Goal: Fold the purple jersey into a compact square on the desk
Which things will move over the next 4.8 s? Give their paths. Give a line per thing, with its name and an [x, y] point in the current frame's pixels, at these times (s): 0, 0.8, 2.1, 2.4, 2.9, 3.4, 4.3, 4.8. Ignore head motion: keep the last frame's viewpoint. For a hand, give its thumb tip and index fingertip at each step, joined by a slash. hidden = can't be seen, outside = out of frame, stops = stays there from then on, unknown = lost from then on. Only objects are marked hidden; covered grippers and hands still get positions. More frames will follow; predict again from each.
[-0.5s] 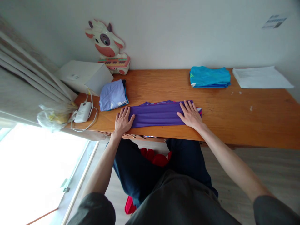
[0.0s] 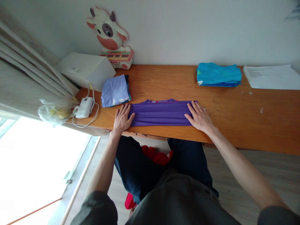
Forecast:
purple jersey: [162, 113] [162, 113] [163, 118] [163, 118] [163, 119] [162, 118] [160, 115] [171, 117]
left hand: [134, 114]/[130, 105] [129, 116]/[121, 110] [127, 124]/[125, 129] [127, 125]/[125, 130] [127, 126]/[126, 126] [125, 127]/[125, 125] [120, 105]/[126, 96] [198, 147]/[200, 149]
right hand: [186, 115]/[188, 102] [188, 118]/[192, 105] [191, 119]/[194, 106] [179, 117]/[178, 106] [164, 106]/[158, 103] [164, 108]/[160, 104] [181, 102]/[165, 101] unknown

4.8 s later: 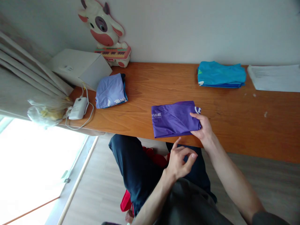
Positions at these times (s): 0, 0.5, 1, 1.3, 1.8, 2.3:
purple jersey: [167, 120] [175, 121] [180, 121] [180, 121] [180, 121] [194, 136]
left hand: [196, 155]/[199, 156] [177, 146]/[173, 156] [175, 146]/[171, 157] [172, 141]/[172, 153] [181, 122]/[177, 110] [192, 136]/[192, 123]

